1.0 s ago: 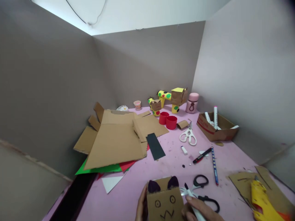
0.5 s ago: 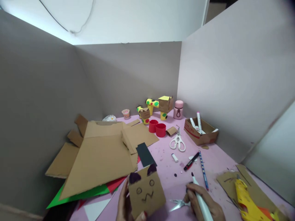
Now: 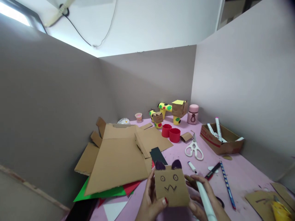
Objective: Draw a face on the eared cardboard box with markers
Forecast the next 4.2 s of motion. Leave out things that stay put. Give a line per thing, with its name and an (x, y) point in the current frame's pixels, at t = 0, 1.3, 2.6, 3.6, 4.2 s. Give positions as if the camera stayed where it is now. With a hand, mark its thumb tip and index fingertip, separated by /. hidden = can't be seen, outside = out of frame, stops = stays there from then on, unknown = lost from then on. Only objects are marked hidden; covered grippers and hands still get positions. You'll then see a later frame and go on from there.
eared cardboard box with a face: (171, 185) (168, 182) (165, 181) (163, 178) (163, 178)
white marker with purple end: (206, 200) (204, 199) (210, 200) (262, 179) (255, 181)
left hand: (162, 199)/(156, 170) (164, 200)/(149, 168) (161, 197)/(147, 167) unknown
right hand: (191, 197)/(190, 176) (189, 194)/(192, 177) (192, 184)/(192, 177) (236, 162)/(233, 166) (240, 165)/(231, 165)

